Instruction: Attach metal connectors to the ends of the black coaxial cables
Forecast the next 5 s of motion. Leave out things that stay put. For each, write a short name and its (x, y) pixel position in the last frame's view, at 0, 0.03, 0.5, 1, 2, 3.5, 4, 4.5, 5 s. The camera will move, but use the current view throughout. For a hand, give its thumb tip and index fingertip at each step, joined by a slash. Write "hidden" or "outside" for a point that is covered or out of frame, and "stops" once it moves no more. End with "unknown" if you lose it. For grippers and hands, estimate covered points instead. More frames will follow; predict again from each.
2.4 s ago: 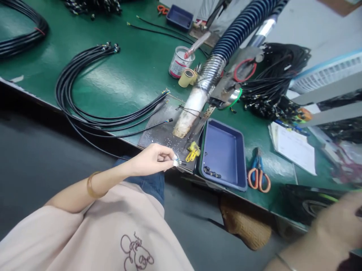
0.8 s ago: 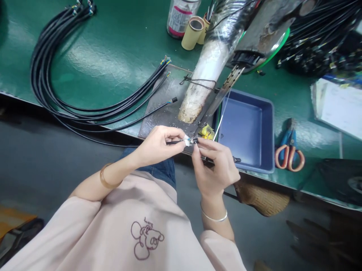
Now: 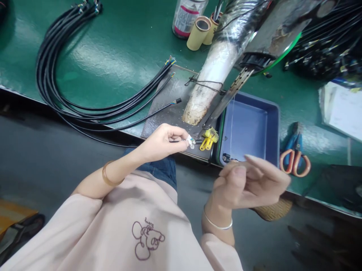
thin silver solder wire: (232, 132) (232, 132) (223, 121) (220, 123) (221, 124) (227, 131) (223, 130) (217, 130) (224, 132)
small black metal connector: (199, 142) (199, 142) (201, 139) (202, 139) (198, 142) (196, 151) (198, 150) (196, 152) (197, 149)
left hand: (188, 146)/(187, 150) (189, 146)/(187, 150) (193, 143)/(191, 147) (194, 141)/(194, 146) (191, 145)/(189, 149) (187, 150)/(184, 159) (186, 149)/(186, 154) (191, 154)/(187, 154) (188, 149)/(187, 153)
right hand: (231, 160)/(240, 155) (235, 163)/(247, 157) (198, 145)/(201, 149) (199, 144)/(201, 148) (196, 149)/(198, 154) (195, 155)/(192, 151) (195, 152)/(195, 154) (200, 150)/(196, 154) (200, 153)/(197, 149)

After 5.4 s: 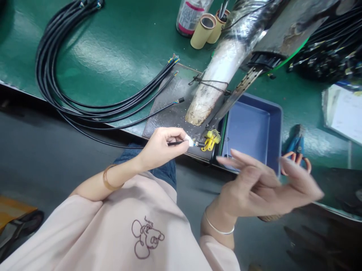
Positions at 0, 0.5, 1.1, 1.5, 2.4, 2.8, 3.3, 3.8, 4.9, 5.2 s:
thin silver solder wire: (228, 135) (224, 127) (223, 125) (223, 126) (223, 123) (224, 124) (223, 127) (239, 125) (229, 130) (226, 128)
small black metal connector: (201, 145) (202, 142) (204, 140) (201, 142) (203, 140) (204, 140) (198, 143) (201, 153) (205, 162) (199, 154)
left hand: (189, 145)/(187, 149) (190, 142)/(187, 147) (193, 140)/(191, 145) (190, 144)/(188, 147) (192, 141)/(192, 146) (195, 141)/(193, 144) (189, 143)/(189, 147) (189, 152)/(184, 159) (193, 161)/(190, 162) (191, 153)/(186, 157)
right hand: (243, 163)/(259, 156) (199, 146)/(201, 152) (198, 145)/(201, 150) (198, 149)/(199, 157) (198, 145)/(201, 149) (197, 146)/(199, 148) (192, 150)/(196, 158) (220, 168)/(218, 159) (216, 160)/(206, 152) (202, 151)/(196, 155)

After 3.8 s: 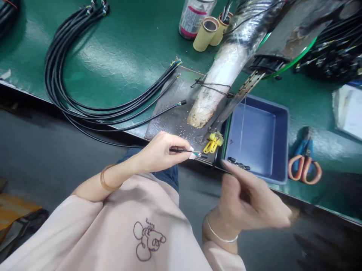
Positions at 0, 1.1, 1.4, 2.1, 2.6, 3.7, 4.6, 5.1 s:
thin silver solder wire: (243, 128) (232, 132) (229, 131) (228, 131) (228, 131) (227, 128) (224, 131) (224, 130)
small black metal connector: (204, 156) (207, 165) (202, 157) (201, 155) (201, 156) (203, 145) stops
left hand: (191, 154)/(187, 161) (195, 164)/(192, 164) (193, 155)/(188, 159) (191, 156)/(190, 163) (191, 157)/(193, 158) (191, 147)/(190, 153) (191, 149)/(187, 159) (193, 146)/(191, 151)
right hand: (223, 171)/(220, 162) (219, 163)/(208, 154) (205, 154)/(198, 157) (204, 151)/(198, 163) (198, 156)/(196, 157) (203, 149)/(203, 151) (199, 151)/(201, 156) (200, 150)/(203, 153)

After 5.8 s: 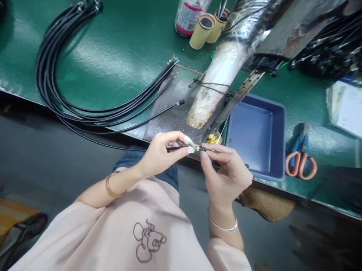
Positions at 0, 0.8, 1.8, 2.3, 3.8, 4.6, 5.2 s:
thin silver solder wire: (223, 129) (222, 128) (224, 125) (224, 127) (219, 134) (220, 138) (214, 139)
small black metal connector: (203, 148) (204, 146) (207, 142) (207, 142) (204, 161) (200, 152) (200, 158)
left hand: (196, 151)/(190, 149) (198, 149)/(189, 145) (201, 145)/(192, 144) (208, 149)/(193, 142) (193, 161)/(185, 165) (186, 155)/(183, 161) (194, 161)/(187, 159)
right hand: (201, 152)/(203, 156) (199, 151)/(203, 156) (201, 145)/(202, 149) (201, 149)/(201, 157) (200, 161)/(195, 156) (219, 155)/(213, 162) (203, 154)/(195, 159)

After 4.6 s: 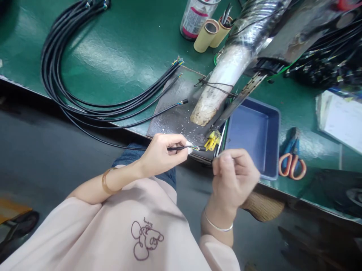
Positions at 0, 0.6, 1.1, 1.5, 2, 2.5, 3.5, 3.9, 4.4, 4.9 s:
thin silver solder wire: (222, 136) (216, 136) (217, 135) (219, 132) (224, 131) (226, 127) stops
small black metal connector: (202, 149) (202, 154) (202, 152) (202, 151) (203, 151) (205, 142) stops
left hand: (188, 152)/(185, 158) (196, 157)/(190, 155) (197, 155)/(191, 153) (194, 153)/(191, 152) (194, 153)/(190, 152) (199, 145)/(192, 143) (200, 144)/(191, 145) (200, 145)/(191, 145) (199, 147)/(190, 146) (202, 144)/(195, 142)
right hand: (220, 151)/(213, 159) (206, 150)/(196, 156) (206, 149)/(197, 153) (205, 147)/(197, 151) (212, 149)/(201, 145) (202, 150)/(205, 150) (203, 145)/(204, 151) (203, 144)/(203, 149) (203, 146)/(205, 153) (203, 143)/(204, 147)

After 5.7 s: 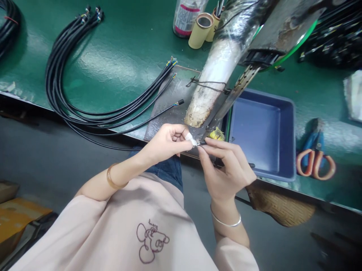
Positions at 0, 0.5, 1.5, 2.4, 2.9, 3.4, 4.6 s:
black coaxial cable: hidden hidden hidden hidden (67, 117) (56, 119) (77, 142)
thin silver solder wire: (223, 126) (223, 124) (224, 130) (243, 127) (242, 136) hidden (233, 127)
small black metal connector: (203, 142) (205, 139) (204, 155) (201, 158) (193, 84) stops
left hand: (198, 148)/(189, 145) (197, 144)/(191, 143) (192, 155)/(189, 164) (187, 155)/(183, 159) (164, 78)/(163, 83) (159, 87)/(163, 68) (199, 155)/(192, 153)
right hand: (200, 146)/(202, 150) (200, 144)/(202, 147) (207, 155)/(210, 163) (252, 160)/(248, 166) (230, 170)/(242, 161) unknown

